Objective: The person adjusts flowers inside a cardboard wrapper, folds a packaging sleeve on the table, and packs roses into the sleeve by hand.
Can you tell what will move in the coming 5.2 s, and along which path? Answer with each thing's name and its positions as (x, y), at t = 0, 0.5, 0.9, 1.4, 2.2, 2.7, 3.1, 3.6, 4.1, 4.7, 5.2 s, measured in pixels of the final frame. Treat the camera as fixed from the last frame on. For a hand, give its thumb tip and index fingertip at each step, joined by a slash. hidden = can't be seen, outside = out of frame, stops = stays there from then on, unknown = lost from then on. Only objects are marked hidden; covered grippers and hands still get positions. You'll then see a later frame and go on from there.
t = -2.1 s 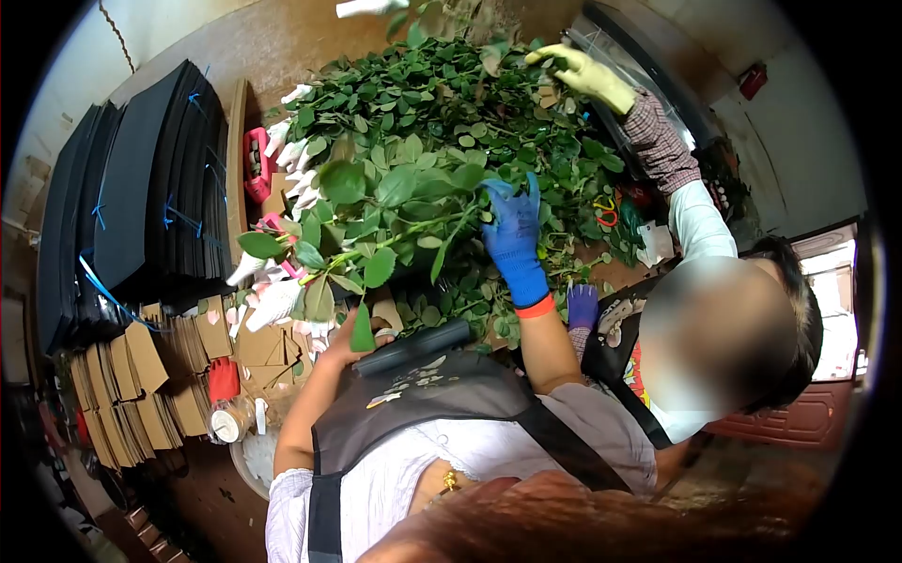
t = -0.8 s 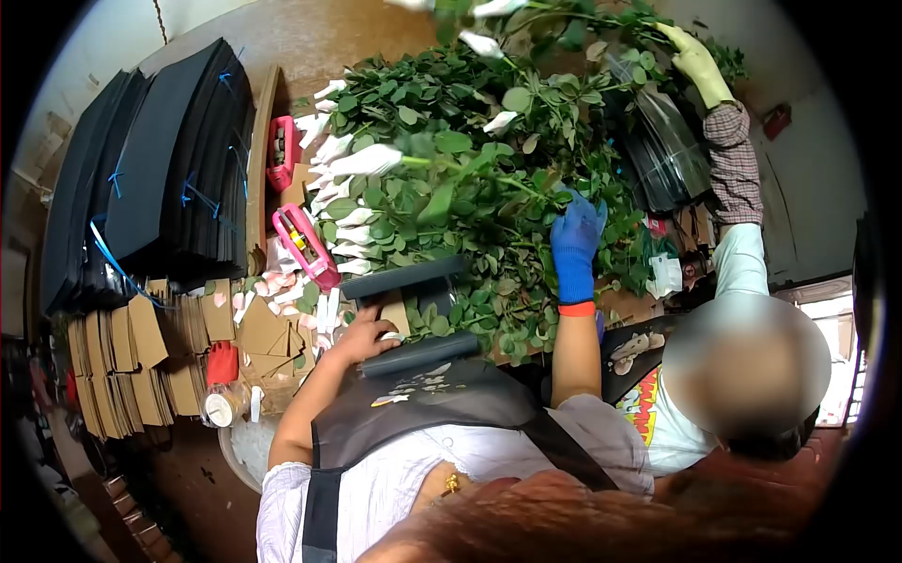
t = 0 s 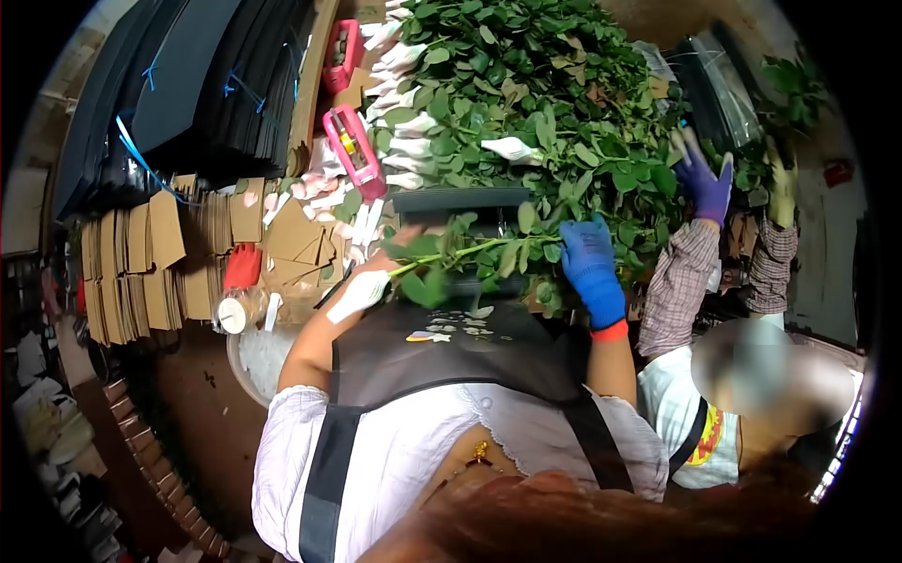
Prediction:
long-stemmed rose with white bud sleeve: (500, 245) (520, 258) (535, 249) (523, 250) stops
small bunch of leafy roses: hidden hidden hidden hidden (521, 36) (501, 25) (523, 117) (515, 139) (505, 148) stops
long-stemmed rose with white bud sleeve: hidden hidden hidden hidden hidden hidden hidden hidden hidden (563, 27) (530, 112)
left hand: (430, 267)/(431, 244) (433, 269)/(441, 238) (437, 259)/(438, 241) (437, 253)/(436, 242) stops
right hand: (569, 243)/(563, 225) (572, 256)/(573, 258) (572, 259)/(576, 243) (619, 147)/(616, 131) (530, 44)/(528, 10) (500, 29)/(498, 28) (540, 118)/(537, 105) (520, 143)/(511, 118) (516, 118)/(510, 107) (571, 24)/(569, 25) (558, 109)/(554, 95)

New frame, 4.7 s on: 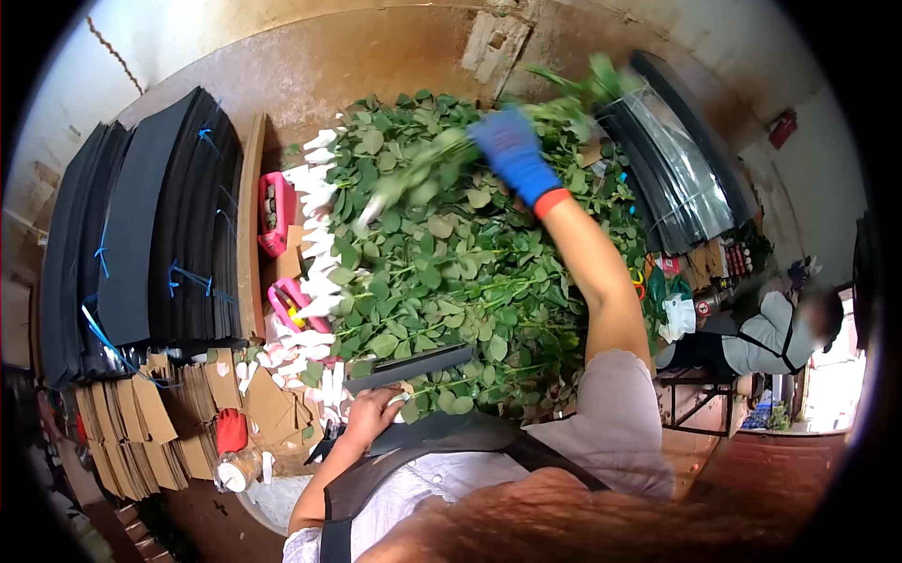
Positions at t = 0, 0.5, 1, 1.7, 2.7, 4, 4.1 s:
long-stemmed rose with white bud sleeve: (472, 141) (460, 244) (439, 249) hidden hidden hidden hidden
bunch of roses with white bud sleeves: hidden hidden (426, 120) (514, 236) (516, 377) (491, 368) (494, 364)
left hand: (401, 404)/(398, 394) (401, 405)/(398, 395) (401, 403)/(398, 393) (400, 405)/(396, 387) (401, 393)/(392, 379) (397, 388)/(388, 371) (397, 387)/(388, 370)
right hand: (478, 138)/(476, 140) (484, 239)/(479, 221) (459, 129)/(454, 117) (635, 285)/(625, 250) (560, 348)/(556, 338) (541, 341)/(532, 330) (537, 340)/(530, 330)

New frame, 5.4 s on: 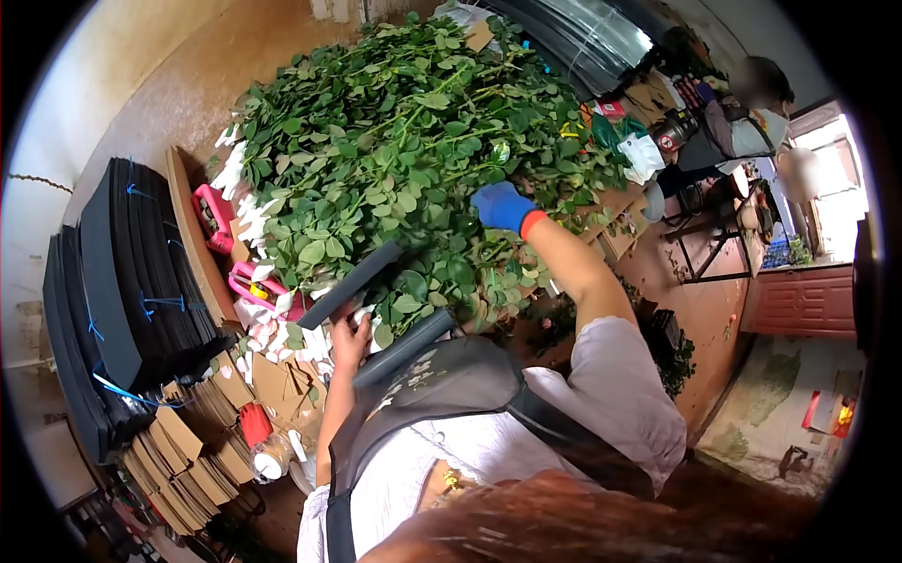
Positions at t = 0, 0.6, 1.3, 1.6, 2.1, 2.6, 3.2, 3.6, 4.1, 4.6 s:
bunch of roses with white bud sleeves: (451, 256) (453, 253) (458, 261) (460, 262) (443, 267) (443, 267) (443, 267) (435, 273) (425, 275) (425, 274)
long-stemmed rose with white bud sleeve: hidden hidden hidden hidden (320, 79) (301, 29) (441, 250) (425, 260) hidden hidden
left hand: (369, 315)/(353, 302) (368, 317)/(353, 302) (370, 318)/(353, 302) (372, 318)/(353, 299) (360, 311)/(349, 298) (360, 313)/(347, 299) (360, 312)/(351, 303) (357, 313)/(352, 305) (340, 313)/(342, 306) (348, 313)/(339, 310)
right hand: (489, 214)/(481, 204) (481, 207)/(476, 196) (499, 247)/(484, 232) (499, 262)/(486, 243) (349, 75)/(348, 70) outside (513, 210)/(502, 194) (389, 302)/(374, 280) (375, 290)/(361, 273) (377, 292)/(366, 275)

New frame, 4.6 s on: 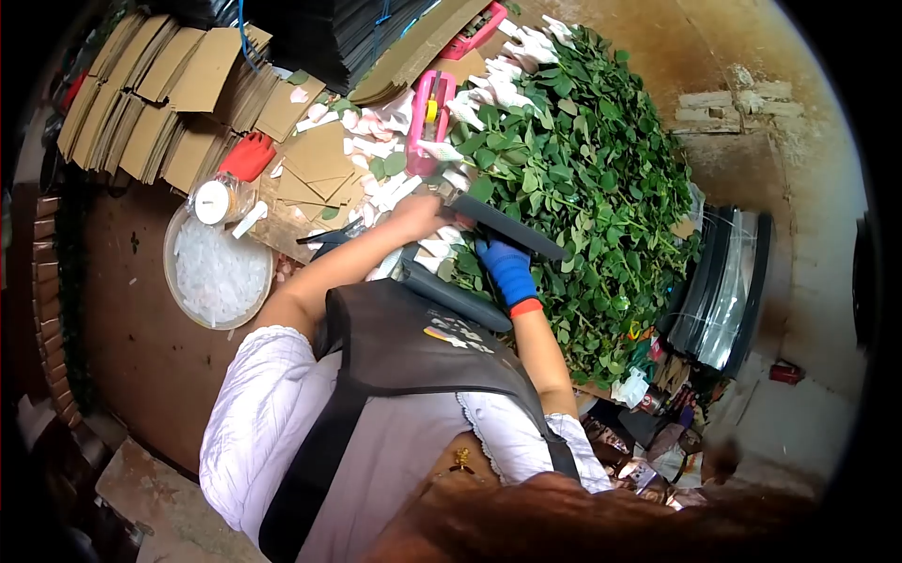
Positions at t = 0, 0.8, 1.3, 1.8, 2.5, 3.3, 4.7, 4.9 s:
left hand: (450, 222)/(443, 208) (418, 216)/(408, 215) (409, 210)/(402, 212) (409, 214)/(404, 221) (425, 249)/(417, 259) (431, 263)/(431, 211) (446, 245)/(444, 225) (448, 241)/(441, 207)
right hand: (475, 239)/(483, 220) (467, 252)/(482, 223) (462, 258)/(483, 226) (463, 257)/(484, 232) (452, 269)/(456, 269) (443, 264)/(445, 263) (468, 238)/(476, 220) (464, 237)/(472, 224)

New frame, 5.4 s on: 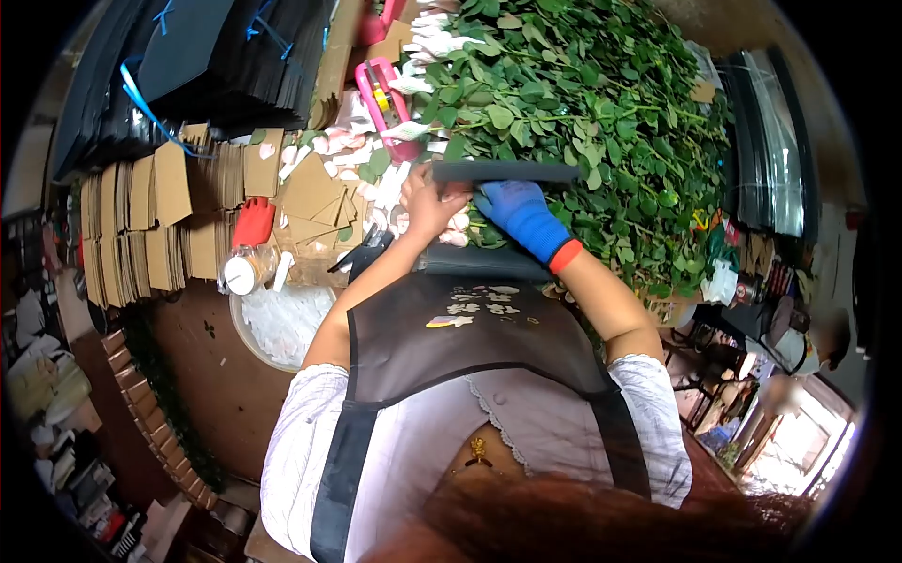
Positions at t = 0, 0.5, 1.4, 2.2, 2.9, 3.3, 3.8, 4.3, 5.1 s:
bunch of roses with white bud sleeves: (543, 222) (542, 225) (535, 227) (520, 222) (474, 231) (474, 231) (474, 231) hidden hidden
black corrugated sheet: (194, 35) (194, 35) (194, 35) (194, 35) (194, 35) (194, 35) (297, 28) (491, 127) (497, 146)
left hand: (468, 197)/(453, 177) (466, 200)/(456, 184) (461, 223)/(445, 183) (458, 225)/(433, 178) (458, 226)/(431, 182) (452, 219)/(437, 184) (458, 225)/(441, 185) (419, 221)/(418, 190) (485, 240)/(494, 195)
right hand: (483, 199)/(484, 184) (469, 181)/(476, 177) (473, 223)/(478, 203) (467, 200)/(467, 178) (476, 175)/(479, 157) (222, 112)/(177, 84) (418, 63)/(358, 45) (513, 240)/(503, 225) (501, 278)/(488, 255)

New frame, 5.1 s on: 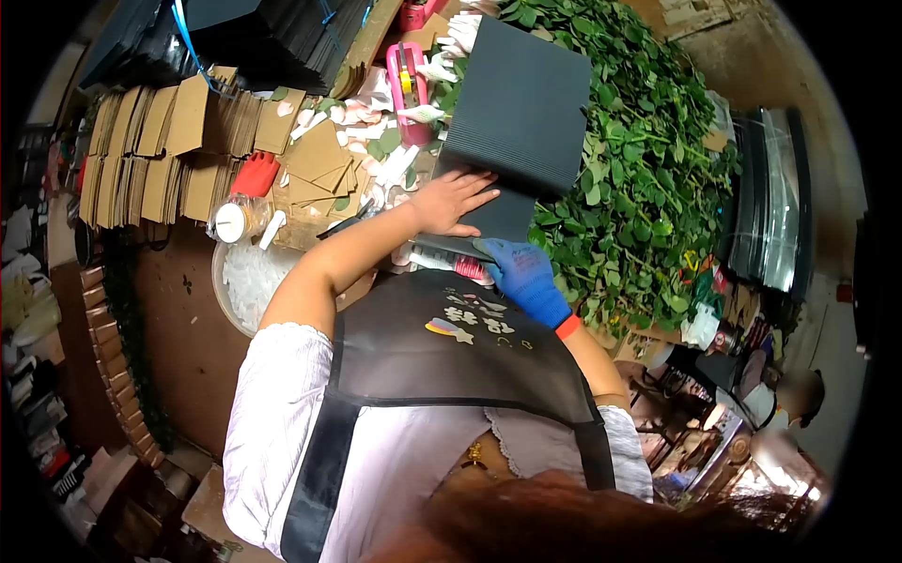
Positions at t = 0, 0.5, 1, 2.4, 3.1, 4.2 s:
black corrugated sheet: (507, 144) (499, 149) (506, 149) (489, 150) (494, 180) (489, 185)
small brown cardboard piece: (324, 158) (324, 158) (306, 155) (448, 225) (452, 219) (452, 216)
left hand: (478, 233)/(495, 190) (462, 255)/(476, 215) (463, 239)/(480, 212) (435, 236)/(451, 226) (445, 233)/(451, 226) (445, 237)/(451, 225)
right hand: (487, 271)/(479, 246) (463, 205)/(471, 173) (332, 167)/(313, 147) (461, 230)/(476, 230) (568, 159)/(570, 136) (657, 207)/(667, 186)

